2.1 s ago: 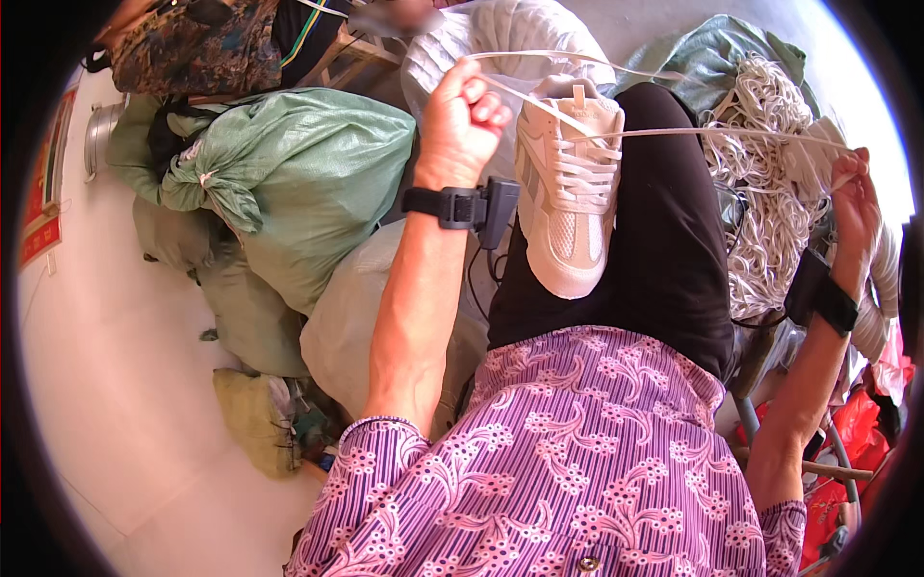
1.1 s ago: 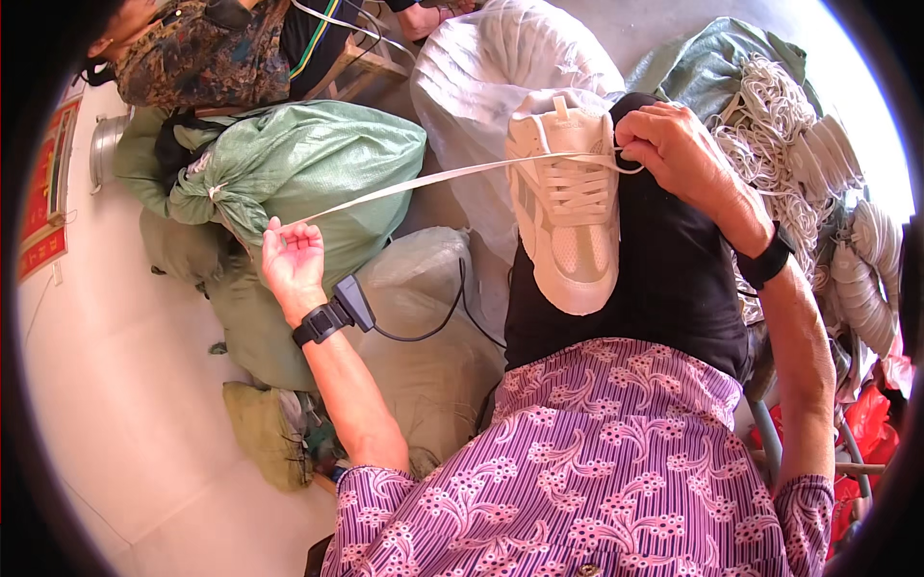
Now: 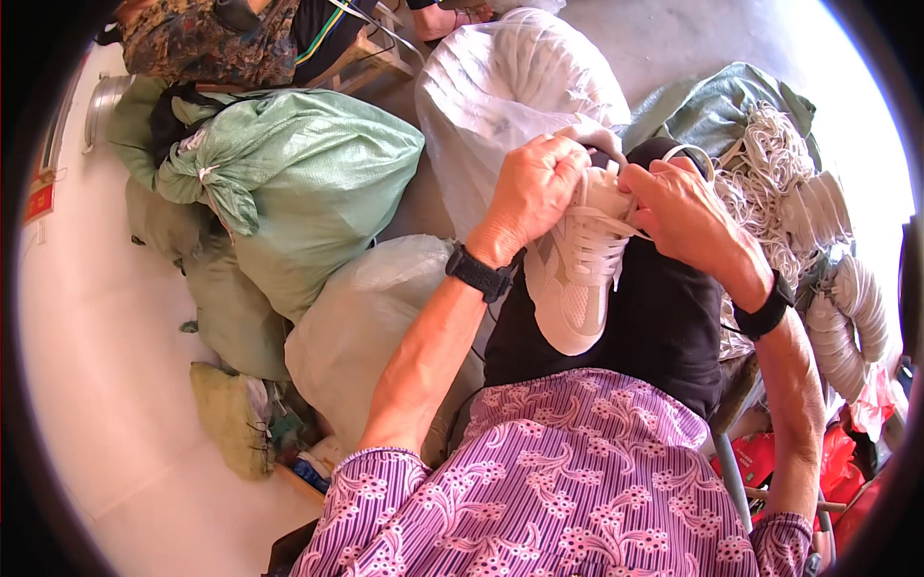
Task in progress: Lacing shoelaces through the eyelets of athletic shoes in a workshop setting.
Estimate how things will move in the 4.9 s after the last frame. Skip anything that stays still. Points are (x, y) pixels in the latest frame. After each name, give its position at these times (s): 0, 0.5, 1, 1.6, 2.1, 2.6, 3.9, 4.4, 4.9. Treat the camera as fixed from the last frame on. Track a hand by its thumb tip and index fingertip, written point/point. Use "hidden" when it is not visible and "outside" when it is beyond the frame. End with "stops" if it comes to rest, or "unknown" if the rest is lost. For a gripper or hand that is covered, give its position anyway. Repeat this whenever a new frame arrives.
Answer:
flat white shoelace: (598, 225) (595, 212) (592, 205) (594, 222) (594, 193) stops
left hand: (581, 155)/(581, 159) (556, 184)/(541, 195) (557, 177)/(542, 188) (559, 181)/(555, 195) (454, 123)/(471, 118) (469, 139)/(478, 137) (531, 157)/(529, 152) (506, 145)/(526, 137) (519, 153)/(521, 150)
right hand: (642, 209)/(633, 190) (650, 199)/(636, 170) (639, 172)/(627, 156) (583, 176)/(580, 174) (712, 156)/(711, 156) (623, 165)/(616, 157) (704, 156)/(712, 157) (707, 154)/(715, 154) (720, 139)/(727, 143)

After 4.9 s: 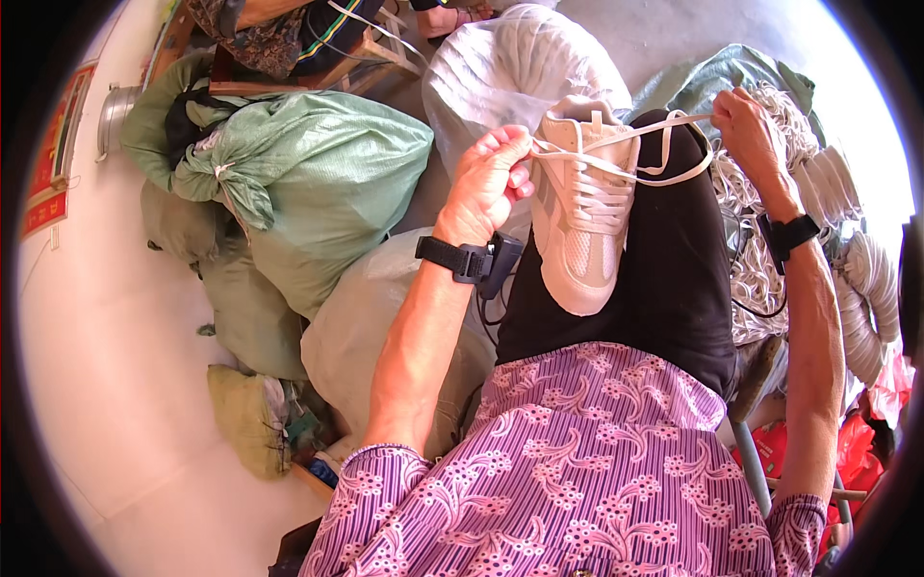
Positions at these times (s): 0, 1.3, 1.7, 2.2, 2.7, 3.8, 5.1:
flat white shoelace: (599, 169) (621, 173) (592, 163) (592, 158) (594, 167) (596, 188) (594, 171)
left hand: (520, 135)/(522, 133) (604, 152)/(594, 145) (438, 63)/(424, 57) (342, 44)/(333, 47) (559, 151)/(550, 159) (583, 121)/(582, 115) (338, 106)/(369, 86)
right hand: (719, 114)/(726, 118) (649, 188)/(648, 180) (677, 173)/(690, 172) (644, 160)/(653, 161) (640, 137)/(640, 130) (608, 144)/(609, 141) (692, 136)/(690, 133)

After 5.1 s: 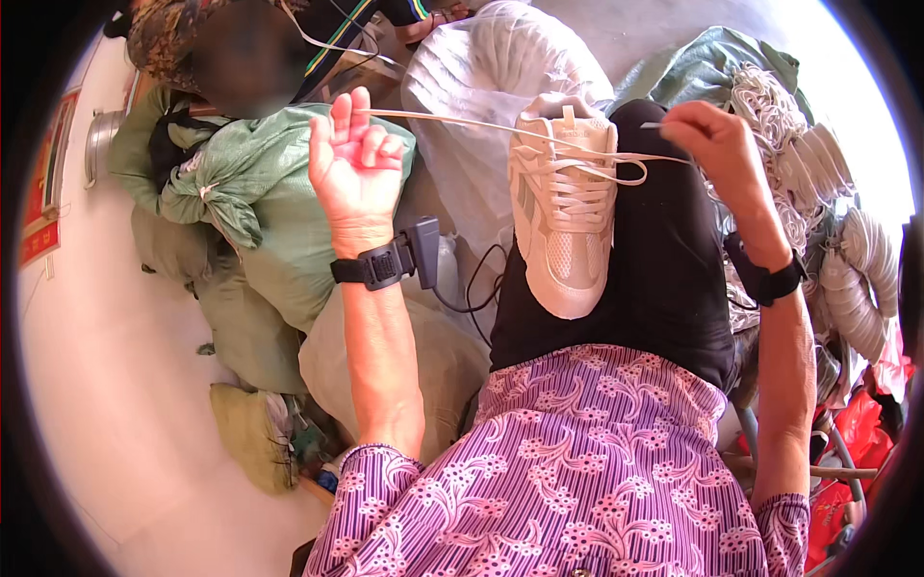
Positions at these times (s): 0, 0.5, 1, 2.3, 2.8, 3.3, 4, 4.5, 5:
flat white shoelace: (577, 167) (578, 168) (578, 168) (576, 169) (581, 183) (585, 165) (579, 174) (576, 165) (595, 189)
left hand: (313, 120)/(342, 97) (385, 87)/(398, 83) (526, 127)/(526, 138) (535, 134)/(531, 155) (534, 129)/(535, 145) (523, 108)/(527, 122) (553, 147)/(556, 131) (530, 120)/(501, 140) (609, 129)/(606, 128)
right hand: (678, 124)/(677, 122) (646, 143)/(647, 141) (639, 146)/(643, 147) (597, 111)/(592, 108) (571, 134)/(567, 131) (690, 112)/(689, 109) (605, 141)/(600, 133) (628, 126)/(621, 121) (639, 142)/(637, 135)

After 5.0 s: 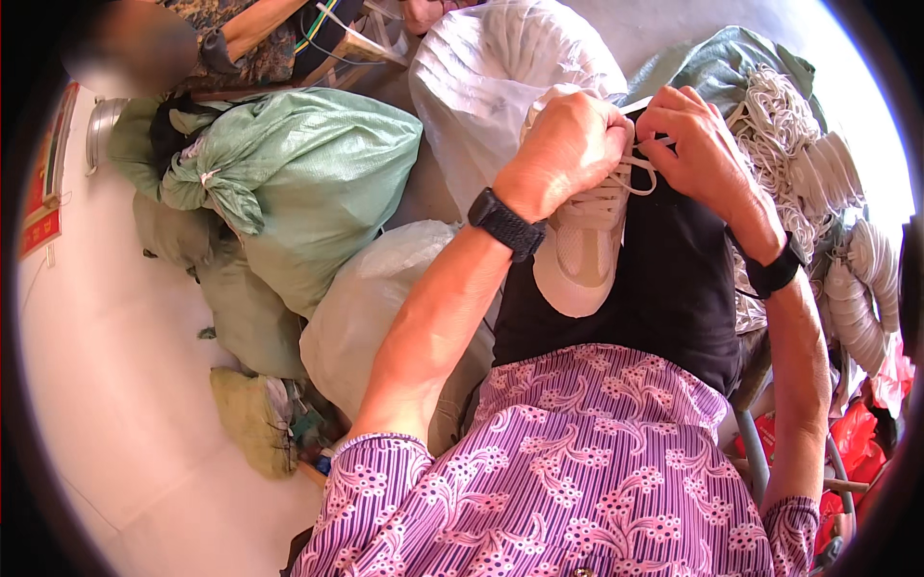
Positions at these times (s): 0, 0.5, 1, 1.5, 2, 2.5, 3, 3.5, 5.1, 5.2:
white mesh sneaker upper with grey stripes: (582, 224) (580, 219) (579, 208) (579, 203) (579, 208) (576, 207) (578, 207) (581, 204) (469, 108) (390, 128)
flat white shoelace: (606, 185) (600, 185) (589, 160) (591, 158) (590, 167) (588, 168) (588, 170) (592, 171) (376, 75) (245, 115)
left hand: (624, 126)/(621, 123) (614, 139)/(617, 135) (539, 80)/(527, 75) (547, 105)/(534, 114) (546, 127)/(533, 152) (535, 153)/(531, 170) (523, 155)/(530, 171) (570, 125)/(530, 114) (267, 54)/(256, 14) (159, 114)/(199, 32)
right hand: (653, 139)/(652, 132) (653, 139)/(651, 135) (631, 152)/(633, 143) (663, 164)/(666, 158) (603, 121)/(603, 110) (601, 90)/(603, 91) (651, 95)/(651, 94) (647, 138)/(647, 130) (672, 115)/(663, 95) (640, 167)/(630, 150)

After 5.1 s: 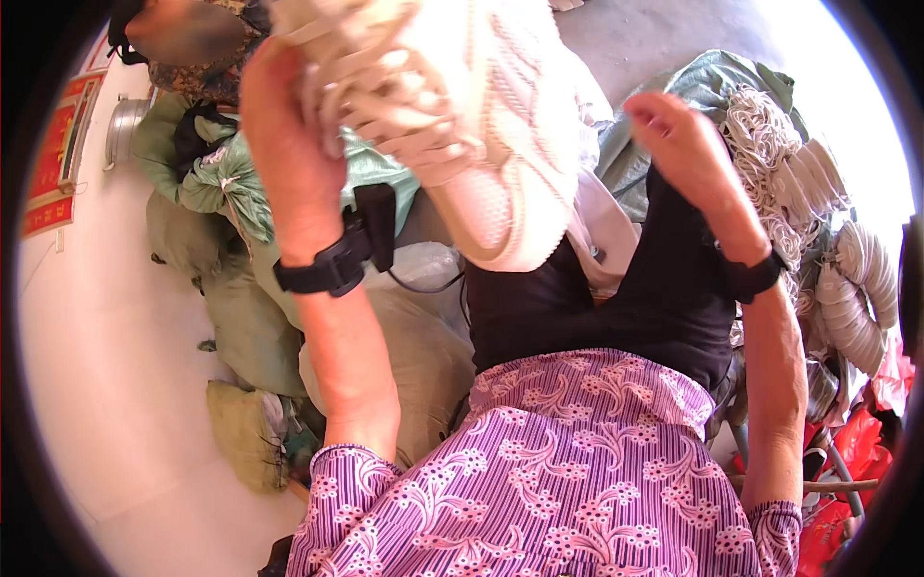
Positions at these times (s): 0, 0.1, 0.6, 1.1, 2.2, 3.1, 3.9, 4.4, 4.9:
white mesh sneaker upper with grey stripes: (455, 123) (390, 135) (217, 212) (226, 212) (736, 398) (870, 178) (831, 146) (800, 123) (800, 123)
flat white shoelace: (383, 94) (281, 112) (133, 236) (188, 237) (550, 426) hidden hidden hidden hidden
laced white sneaker upper: (603, 231) (603, 231) (545, 181) (610, 194) (702, 373) (876, 177) (838, 143) hidden hidden
clear plastic bag of shoe uppers: (585, 101) (585, 101) (585, 101) (585, 101) (585, 101) (585, 101) (585, 101) (585, 101) (511, 59)
left hand: (301, 69)/(294, 36) (216, 97)/(252, 42) (148, 195)/(198, 137) (202, 214)/(251, 133) (546, 288)/(514, 175) (470, 147)/(470, 149) (525, 148)/(526, 147) (552, 135)/(547, 141) (557, 179)/(560, 181)
right hand: (639, 130)/(631, 113) (615, 182)/(607, 168) (598, 248)/(590, 236) (673, 68)/(627, 75) (710, 289)/(608, 216) (846, 168)/(859, 164) (757, 104)/(750, 95) (761, 144)/(756, 136) (565, 101)/(558, 118)

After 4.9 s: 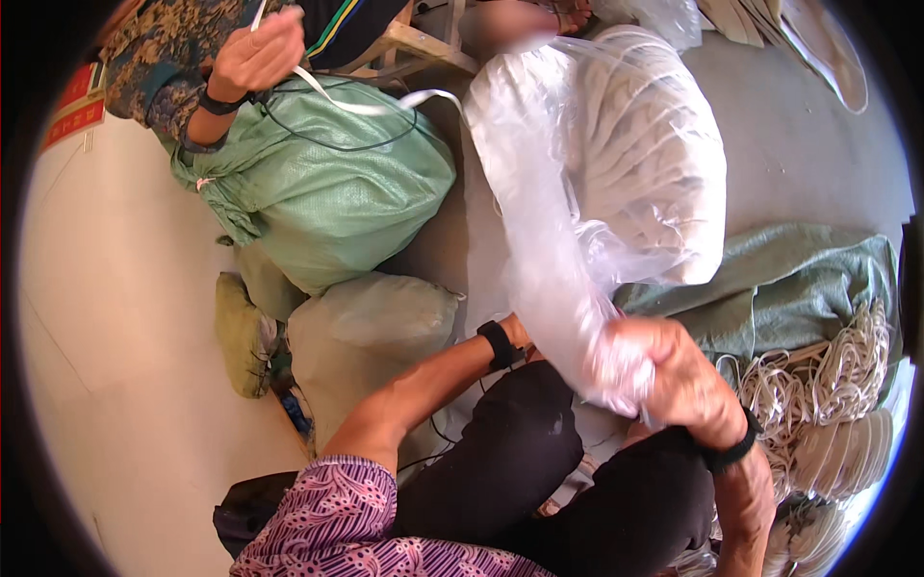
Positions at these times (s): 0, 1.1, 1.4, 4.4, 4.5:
clear plastic bag of shoe uppers: (585, 209) (533, 211) (580, 236) (655, 212) (655, 212)
left hand: (595, 321)/(604, 308) (622, 277)/(621, 274) (517, 214)/(522, 202) (789, 360)/(791, 336) (779, 360)/(783, 340)
right hand: (618, 373)/(593, 377) (534, 460)/(563, 457) (744, 445)/(718, 418) (810, 367)/(807, 353) (801, 369)/(801, 357)

